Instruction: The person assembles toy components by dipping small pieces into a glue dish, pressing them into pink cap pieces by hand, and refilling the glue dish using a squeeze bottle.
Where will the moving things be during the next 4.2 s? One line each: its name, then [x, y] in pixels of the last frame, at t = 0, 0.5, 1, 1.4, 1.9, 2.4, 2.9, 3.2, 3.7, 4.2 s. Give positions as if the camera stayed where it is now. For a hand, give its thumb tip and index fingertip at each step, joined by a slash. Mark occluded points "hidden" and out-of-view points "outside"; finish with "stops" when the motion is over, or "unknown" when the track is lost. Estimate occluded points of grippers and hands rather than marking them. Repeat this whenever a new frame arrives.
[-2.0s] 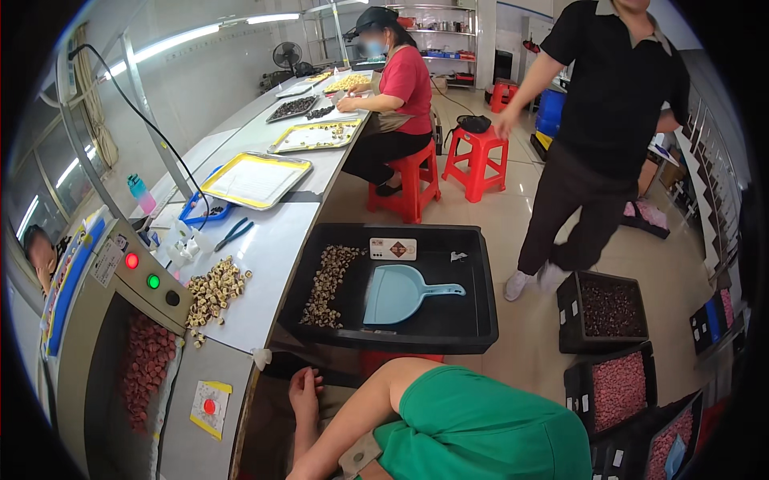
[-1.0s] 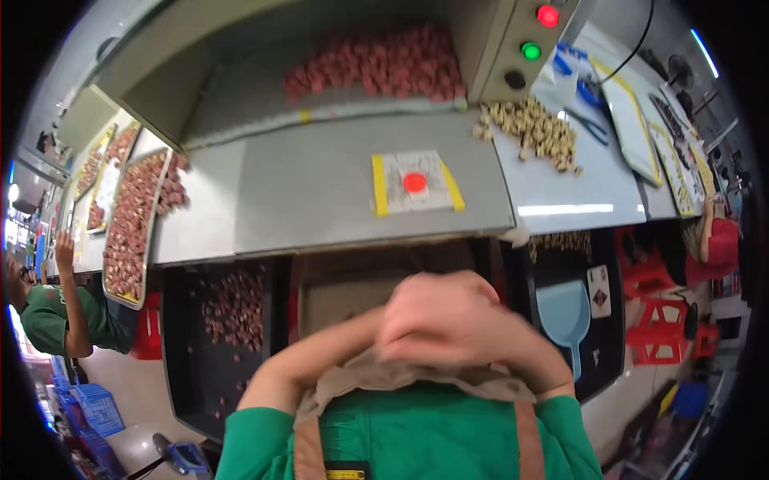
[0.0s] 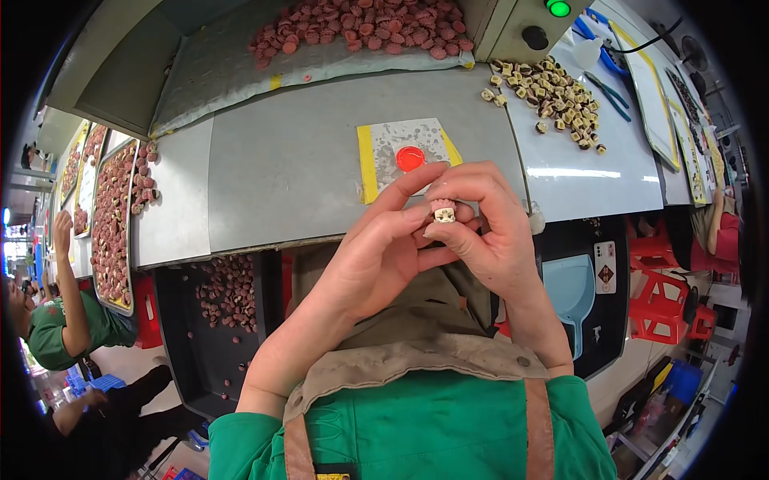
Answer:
cream toy head with pink cap: [443, 211] [460, 212] [171, 290] [110, 309] hidden hidden hidden hidden hidden hidden
pink ridged cap: hidden hidden hidden hidden hidden hidden [324, 146] [351, 153] [353, 156] hidden
cream and brown toy head: hidden hidden hidden hidden hidden hidden [476, 142] [457, 138] [462, 141] [465, 136]
left hand: [418, 201]/[435, 165] [440, 201]/[451, 170] [301, 227]/[327, 189] [112, 305]/[111, 307] [152, 226]/[140, 212] [276, 67]/[272, 51] [302, 144]/[322, 130] [323, 150]/[345, 130] [333, 157]/[350, 138] unknown
right hand: [429, 231]/[438, 195] [443, 230]/[452, 200] [474, 175]/[457, 134] [486, 105]/[478, 89] [495, 105]/[493, 93] [513, 115]/[510, 99] [477, 152]/[480, 133] [474, 144]/[462, 121] [473, 154]/[468, 137] [475, 146]/[470, 131]

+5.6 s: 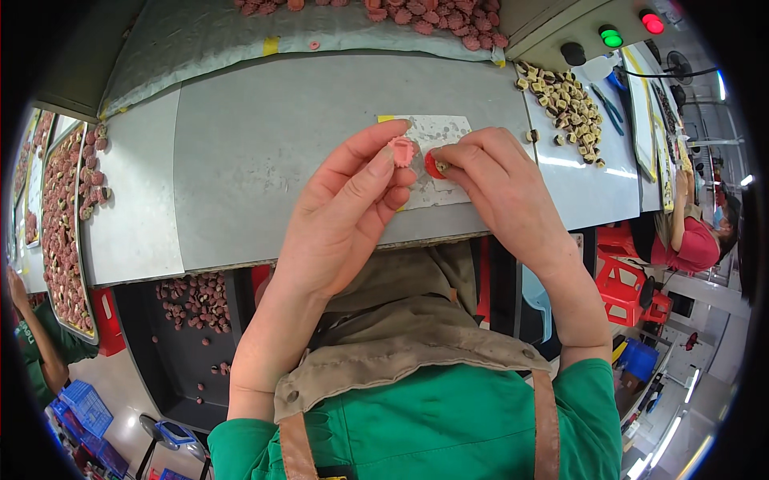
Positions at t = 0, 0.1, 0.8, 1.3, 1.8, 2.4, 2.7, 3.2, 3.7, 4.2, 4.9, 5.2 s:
pink ridged cap: [401, 151] [403, 151] [419, 166] [446, 187] [452, 191] [456, 181] [180, 275] [72, 330] hidden hidden hidden hidden
cream and brown toy head: [441, 166] [444, 162] [433, 167] [454, 192] [458, 199] [447, 181] [179, 276] [74, 331] hidden hidden hidden hidden
pink ridged cap: hidden hidden hidden hidden hidden hidden hidden hidden hidden hidden [402, 159] [421, 160]
left hand: [378, 153]/[400, 126] [378, 153]/[401, 126] [411, 176]/[422, 149] [425, 187]/[432, 146] [413, 171]/[422, 126] [432, 159]/[439, 130] [356, 205]/[382, 173] [68, 318]/[68, 323] [86, 282]/[65, 270] [303, 3]/outside [381, 152]/[388, 127] [397, 158]/[413, 134]
right hand: [458, 174]/[448, 155] [460, 171]/[450, 152] [444, 180]/[443, 156] [446, 209]/[459, 164] [433, 225]/[441, 185] [455, 204]/[461, 168] [540, 163]/[541, 131] [534, 140]/[529, 123] [540, 142]/[542, 125] [540, 146]/[546, 131] [529, 159]/[528, 137] [527, 152]/[524, 136]

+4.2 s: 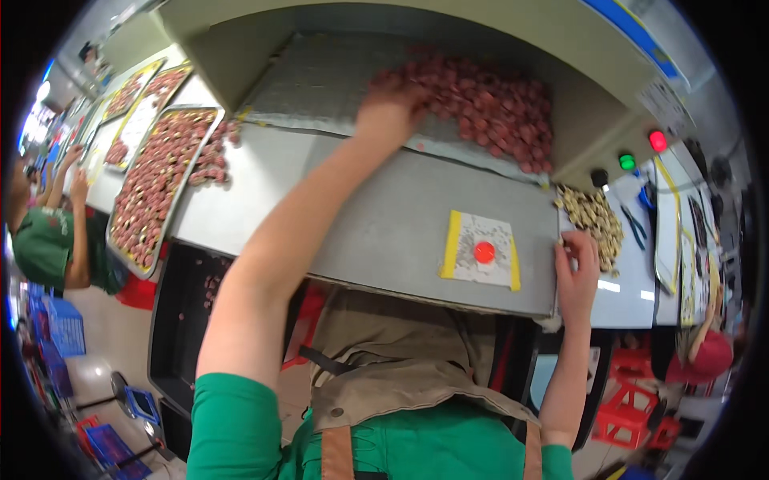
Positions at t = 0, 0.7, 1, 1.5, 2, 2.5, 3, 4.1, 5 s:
pink ridged cap: hidden [459, 233] [470, 238] [461, 237] [462, 240] [473, 246] [484, 268] [483, 271] hidden
cream and brown toy head: [561, 242] [541, 242] [540, 242] [485, 243] [494, 244] [476, 250] [486, 274] [482, 275] hidden
left hand: [417, 106]/[421, 93] [448, 224]/[455, 212] [456, 231]/[469, 221] [448, 230]/[464, 220] [448, 233]/[462, 223] [461, 250]/[468, 231] [474, 260]/[479, 230] [481, 271]/[491, 237] [237, 245]/[239, 235]
right hand: [559, 247]/[565, 236] [548, 255]/[549, 239] [546, 249]/[546, 237] [494, 253]/[492, 240] [499, 254]/[496, 242] [476, 263]/[483, 243] [469, 287]/[480, 260] [475, 285]/[489, 260] [572, 246]/[576, 235]

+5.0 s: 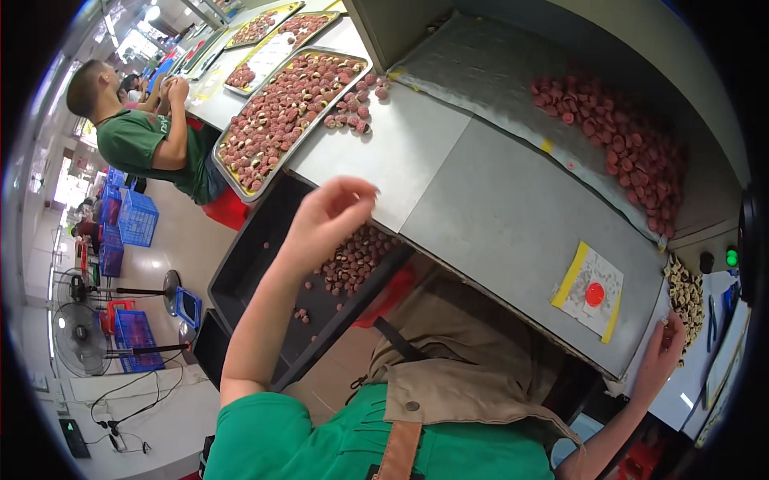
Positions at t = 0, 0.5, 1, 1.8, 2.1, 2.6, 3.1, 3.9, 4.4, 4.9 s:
pink ridged cap: hidden hidden [553, 140] [594, 273] [592, 277] [594, 278] [602, 287] [606, 312] hidden hidden
cream and brown toy head: hidden [659, 324] [658, 319] [600, 296] [601, 294] [615, 291] [605, 291] [603, 317] hidden hidden
cream and brown toy head: hidden hidden hidden hidden hidden hidden hidden hidden [683, 319] [656, 310]
left hand: [371, 202]/[376, 193] [528, 126]/[534, 113] [567, 155]/[568, 148] [586, 261]/[599, 256] [586, 266]/[599, 262] [585, 265]/[599, 260] [593, 291]/[601, 274] [600, 303]/[610, 270] [475, 160]/[479, 147] [628, 188]/[632, 170]
right hand: [663, 326]/[670, 316] [658, 333]/[664, 322] [655, 330]/[663, 319] [606, 305]/[607, 290] [607, 306]/[609, 292] [613, 305]/[621, 286] [599, 303]/[611, 288] [580, 322]/[601, 304] [672, 325]/[683, 314] [655, 321]/[664, 312]

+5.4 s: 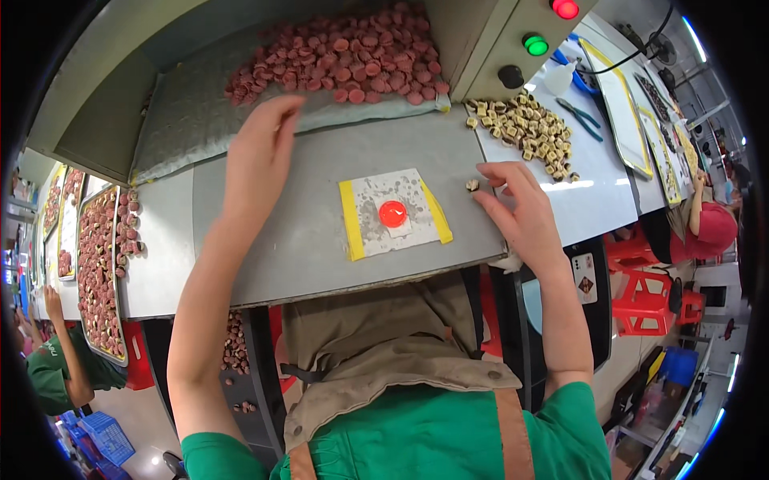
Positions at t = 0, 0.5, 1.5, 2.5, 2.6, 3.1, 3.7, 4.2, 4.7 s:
pink ridged cap: hidden [356, 225] [350, 229] [377, 243] [379, 245] [388, 243] hidden hidden hidden
cream and brown toy head: [472, 185] [414, 209] [391, 215] [383, 245] [384, 250] [392, 248] hidden hidden hidden
cream and brown toy head: hidden hidden hidden hidden hidden hidden hidden [463, 157] [440, 196]
left hand: [302, 127]/[307, 111] [334, 222]/[355, 202] [326, 230]/[347, 207] [356, 241]/[360, 203] [359, 244]/[361, 199] [370, 246]/[376, 203] [280, 252]/[275, 228] [234, 122]/[230, 105] [285, 161]/[287, 148]
right hand: [484, 195]/[485, 172] [433, 212]/[430, 196] [406, 220]/[398, 209] [375, 263]/[383, 217] [372, 271]/[374, 222] [375, 266]/[373, 238] [439, 190]/[438, 158] [472, 165]/[468, 152] [457, 202]/[448, 186]

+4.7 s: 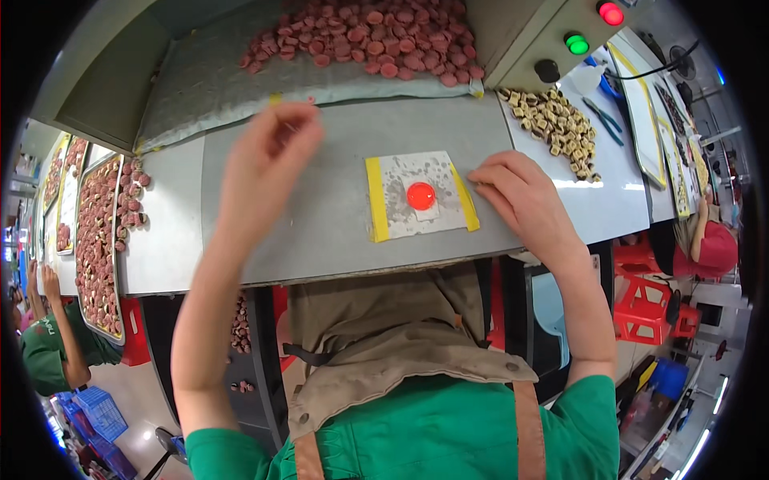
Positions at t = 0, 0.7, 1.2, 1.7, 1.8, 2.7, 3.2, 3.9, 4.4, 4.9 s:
pink ridged cap: [292, 124] [385, 207] [380, 210] [381, 211] [383, 213] [401, 222] [417, 223] [412, 226] hidden hidden
cream and brown toy head: [472, 181] [475, 182] [415, 195] [420, 194] [425, 193] [409, 224] [422, 230] [403, 229] hidden hidden
left hand: [315, 130]/[316, 116] [363, 205]/[388, 186] [355, 206]/[378, 186] [357, 207]/[381, 188] [359, 209]/[382, 191] [385, 221]/[395, 188] [382, 217]/[388, 174] [390, 211]/[404, 188] [208, 206]/[202, 195] [303, 94]/[300, 75]
right hand: [488, 188]/[481, 172] [485, 189]/[480, 175] [427, 204]/[422, 189] [433, 202]/[427, 188] [436, 202]/[431, 186] [399, 238]/[411, 200] [405, 249]/[406, 219] [409, 246]/[410, 213] [543, 166]/[547, 149] [555, 163]/[556, 150]

